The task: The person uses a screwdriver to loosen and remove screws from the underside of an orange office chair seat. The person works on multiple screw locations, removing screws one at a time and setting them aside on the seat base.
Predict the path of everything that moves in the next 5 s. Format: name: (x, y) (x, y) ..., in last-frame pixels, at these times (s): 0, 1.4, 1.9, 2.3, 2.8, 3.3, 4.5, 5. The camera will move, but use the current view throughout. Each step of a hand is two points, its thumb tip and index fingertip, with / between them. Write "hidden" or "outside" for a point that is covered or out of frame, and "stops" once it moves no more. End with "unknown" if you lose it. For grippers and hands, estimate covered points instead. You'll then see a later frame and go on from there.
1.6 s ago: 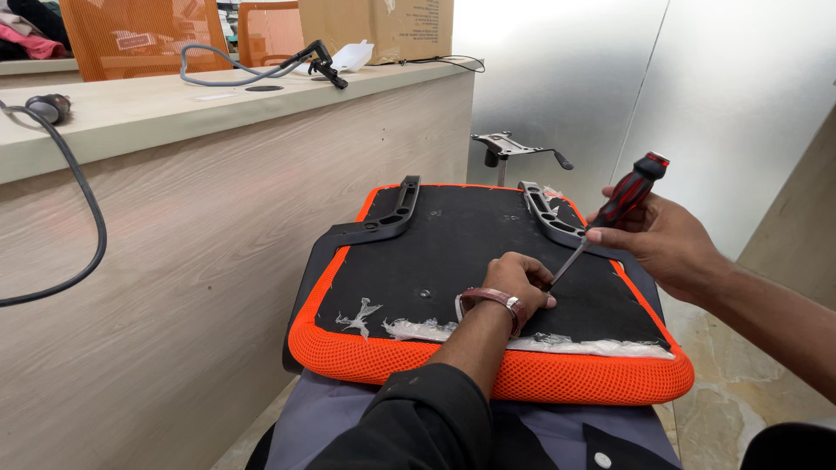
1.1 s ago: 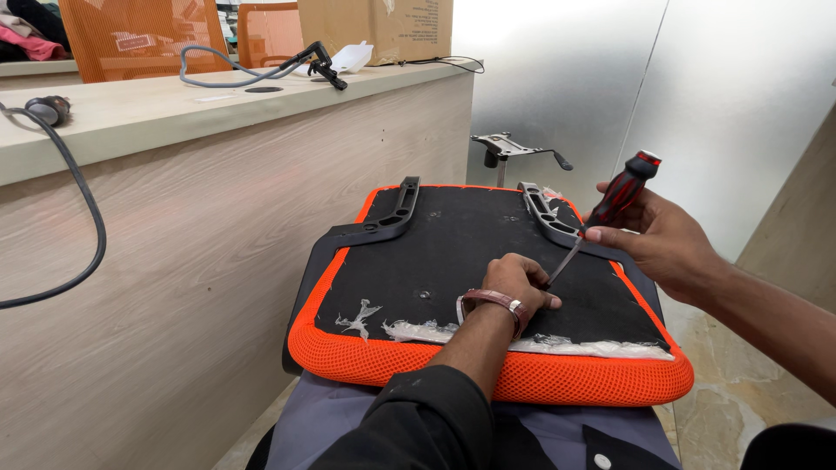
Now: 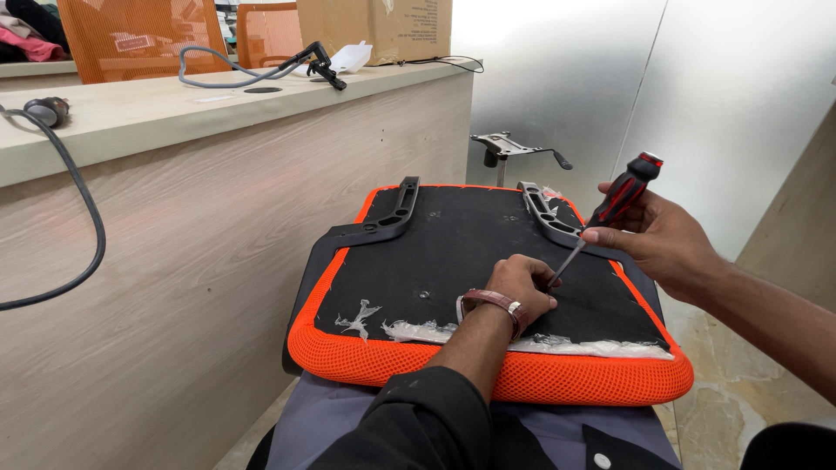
right hand: (588, 238)/(602, 196) (585, 236)/(593, 219) (586, 231)/(599, 211) (590, 233)/(589, 198) (585, 236)/(585, 212) (595, 220)/(595, 210) (591, 221)/(601, 219) (598, 216)/(606, 223)

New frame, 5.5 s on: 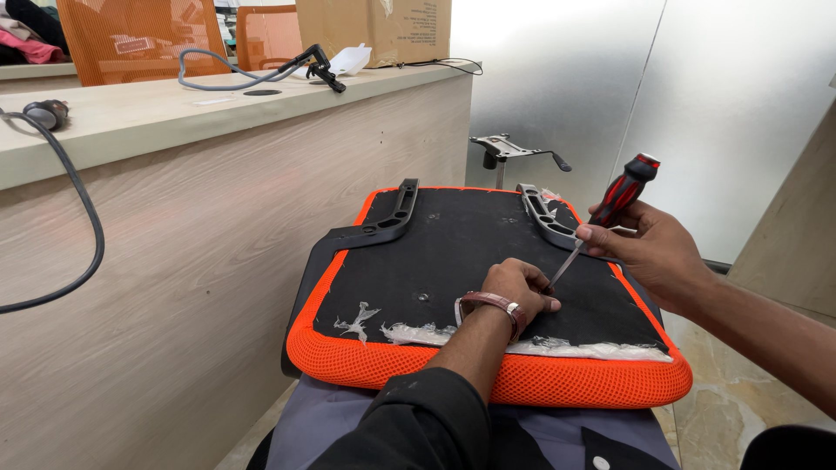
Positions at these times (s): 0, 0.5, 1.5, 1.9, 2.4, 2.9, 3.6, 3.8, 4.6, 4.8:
left hand: (559, 308)/(551, 293) (558, 307)/(546, 291) (558, 308)/(547, 293) (561, 309)/(547, 293) (562, 307)/(548, 292) (556, 302)/(558, 285) (550, 298)/(558, 286) (560, 297)/(559, 288) (567, 288)/(562, 280) (568, 290)/(563, 279)
right hand: (587, 231)/(594, 219) (585, 235)/(584, 217) (586, 240)/(586, 215) (576, 242)/(584, 229) (585, 235)/(584, 212) (590, 233)/(590, 203) (592, 225)/(595, 208) (592, 226)/(595, 212) (593, 225)/(598, 208) (593, 227)/(606, 196)

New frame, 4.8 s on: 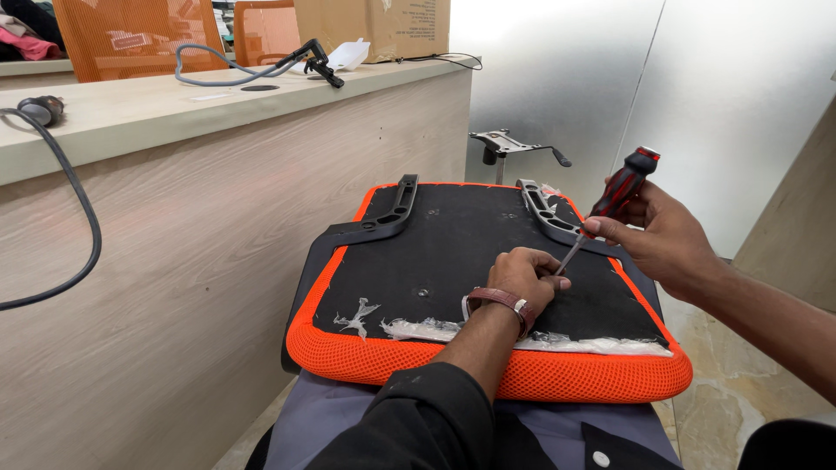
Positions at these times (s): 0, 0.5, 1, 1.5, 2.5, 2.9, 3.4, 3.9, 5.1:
left hand: (567, 286)/(562, 275) (569, 287)/(562, 277) (568, 287)/(561, 280) (564, 290)/(556, 277) (564, 290)/(557, 278) (565, 293)/(559, 283) (562, 295)/(556, 282) (560, 302)/(554, 283) (555, 300)/(556, 284)
right hand: (592, 223)/(606, 192) (597, 223)/(613, 183) (593, 231)/(608, 188) (587, 236)/(595, 206) (591, 227)/(611, 188) (588, 227)/(604, 184) (586, 228)/(598, 194) (583, 226)/(589, 203) (585, 235)/(594, 217)

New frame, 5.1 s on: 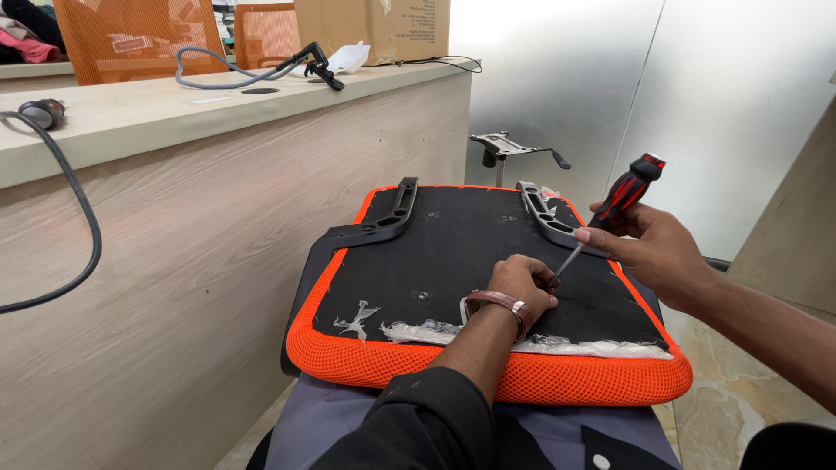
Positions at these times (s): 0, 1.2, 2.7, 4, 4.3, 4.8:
right hand: (586, 237)/(595, 219) (591, 223)/(598, 209) (582, 234)/(585, 225) (585, 224)/(590, 202) stops

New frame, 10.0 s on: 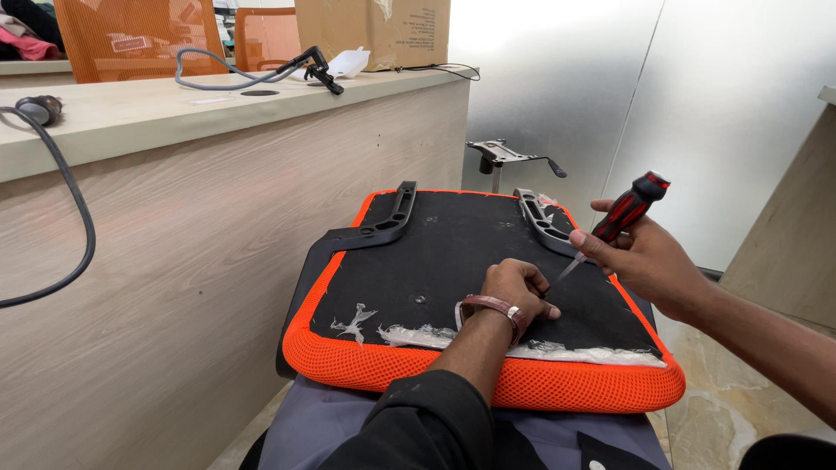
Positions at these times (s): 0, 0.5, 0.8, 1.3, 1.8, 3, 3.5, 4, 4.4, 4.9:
right hand: (577, 237)/(598, 213) (581, 245)/(603, 203) (579, 246)/(603, 216) (579, 246)/(590, 228) (580, 244)/(597, 219) (577, 248)/(592, 224) (575, 249)/(585, 235) (579, 246)/(590, 219) (579, 249)/(603, 203) (579, 251)/(596, 220)

